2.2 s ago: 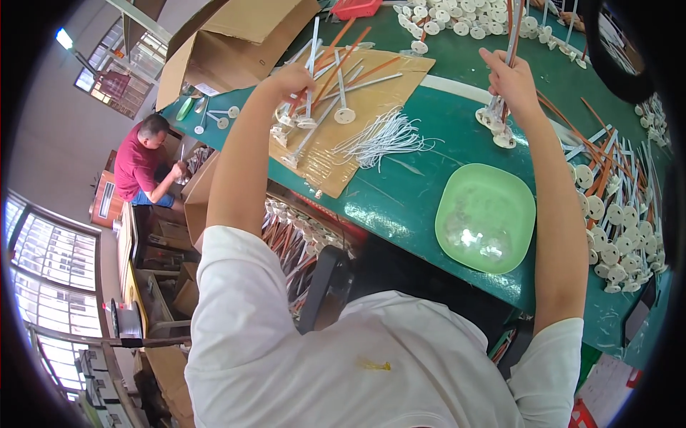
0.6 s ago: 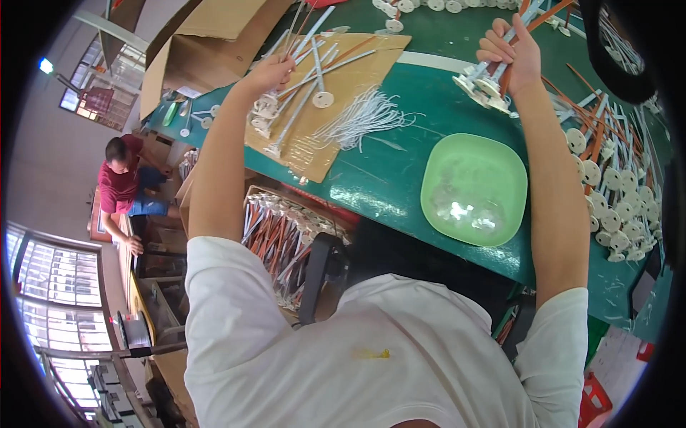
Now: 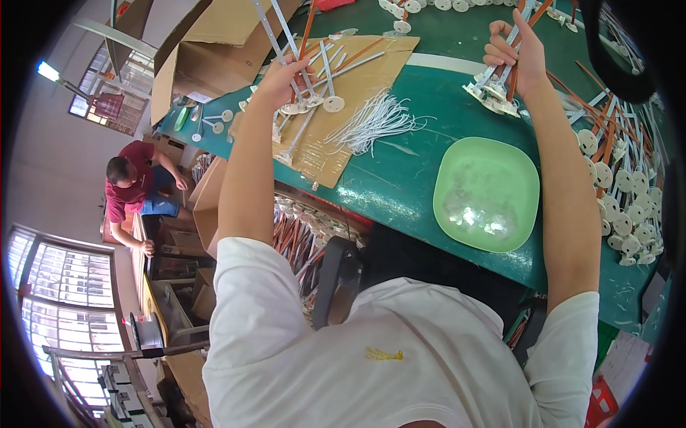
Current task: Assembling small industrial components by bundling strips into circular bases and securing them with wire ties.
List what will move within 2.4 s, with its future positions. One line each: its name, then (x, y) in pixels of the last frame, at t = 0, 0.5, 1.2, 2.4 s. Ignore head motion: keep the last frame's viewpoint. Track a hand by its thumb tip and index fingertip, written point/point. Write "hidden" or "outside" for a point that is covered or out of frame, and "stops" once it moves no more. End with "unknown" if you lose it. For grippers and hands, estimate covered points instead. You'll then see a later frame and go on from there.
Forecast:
bundle of orange and white strips with round bases: (507, 61) (507, 63) (507, 61) (499, 23)
small bunch of orange and white strips with round bases: (295, 66) (291, 75) (295, 63) (420, 13)
left hand: (309, 59)/(307, 63) (320, 66)/(307, 74) (297, 71)/(293, 74) outside
right hand: (507, 8)/(498, 30) (506, 9)/(496, 30) (503, 9)/(496, 28) outside

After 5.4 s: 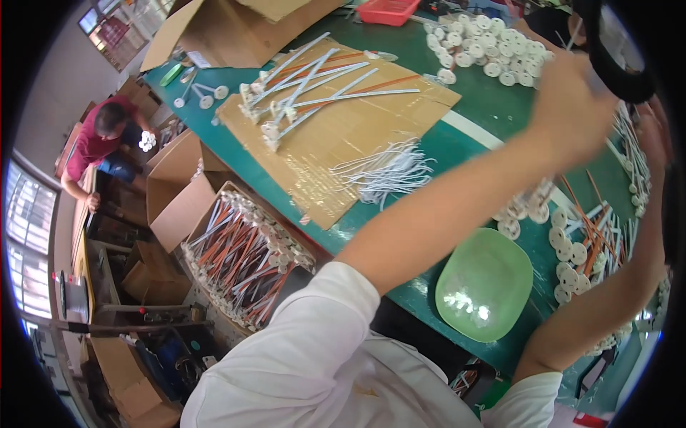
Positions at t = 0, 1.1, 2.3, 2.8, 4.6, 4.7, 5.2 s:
bundle of orange and white strips with round bases: (557, 139) (594, 133) (371, 44) (414, 57) (629, 108) (626, 109) (634, 123)
white wire tie: hidden hidden hidden (429, 165) (630, 114) (635, 120) (646, 149)
left hand: (618, 114)/(600, 81) (581, 171)/(580, 144) outside unknown

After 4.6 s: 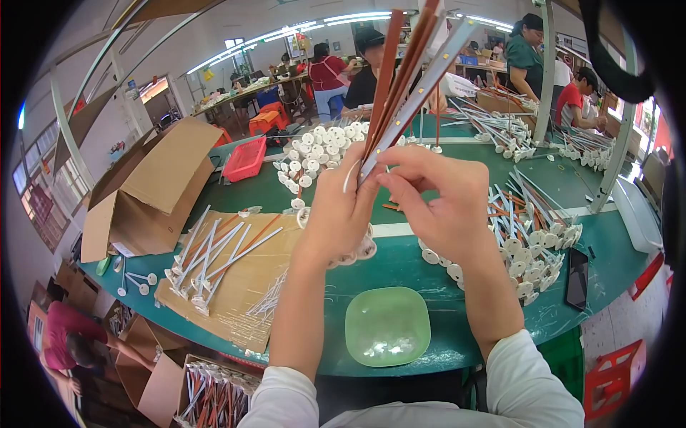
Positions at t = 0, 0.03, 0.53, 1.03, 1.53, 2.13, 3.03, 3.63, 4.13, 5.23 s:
bundle of orange and white strips with round bases: (374, 153) (376, 153) (371, 165) (370, 161) (361, 153) (360, 165) (359, 155) (356, 154) (365, 161) (330, 174)
white wire tie: (349, 174) (353, 174) (374, 179) (371, 167) (361, 160) (359, 173) (365, 164) (365, 160) (363, 168) (340, 172)
left hand: (376, 174)/(379, 150) (378, 178)/(377, 150) (379, 184)/(386, 144) (372, 175)/(386, 146) (364, 155)/(373, 144) (361, 172)/(371, 163) (361, 157)/(372, 162) (358, 159)/(362, 163) (368, 164)/(368, 153) (343, 169)/(344, 149)
right hand: (398, 176)/(388, 159) (398, 179)/(386, 162) (390, 188)/(378, 181) (393, 163)/(383, 154) (378, 174)/(389, 166) (389, 187)/(380, 176) (380, 170)/(379, 162) (393, 161)/(383, 152) (389, 167)/(379, 185) (351, 194)/(357, 194)

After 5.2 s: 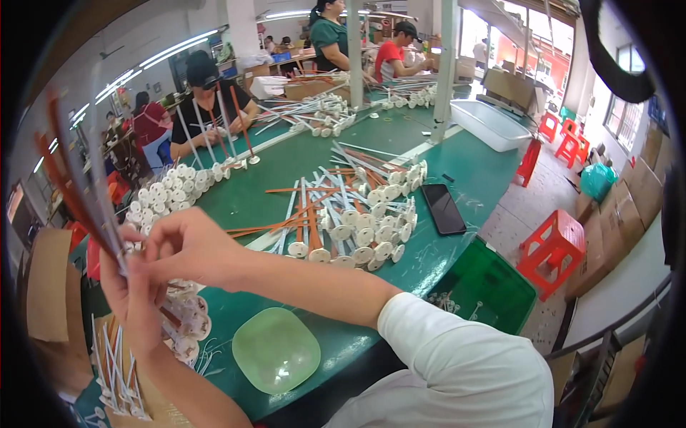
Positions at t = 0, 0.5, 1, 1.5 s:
bundle of orange and white strips with round bases: (126, 260) hidden hidden outside
right hand: (146, 270)/(153, 267) (174, 342)/(168, 334) (220, 238)/(229, 240) (270, 225)/(276, 207)

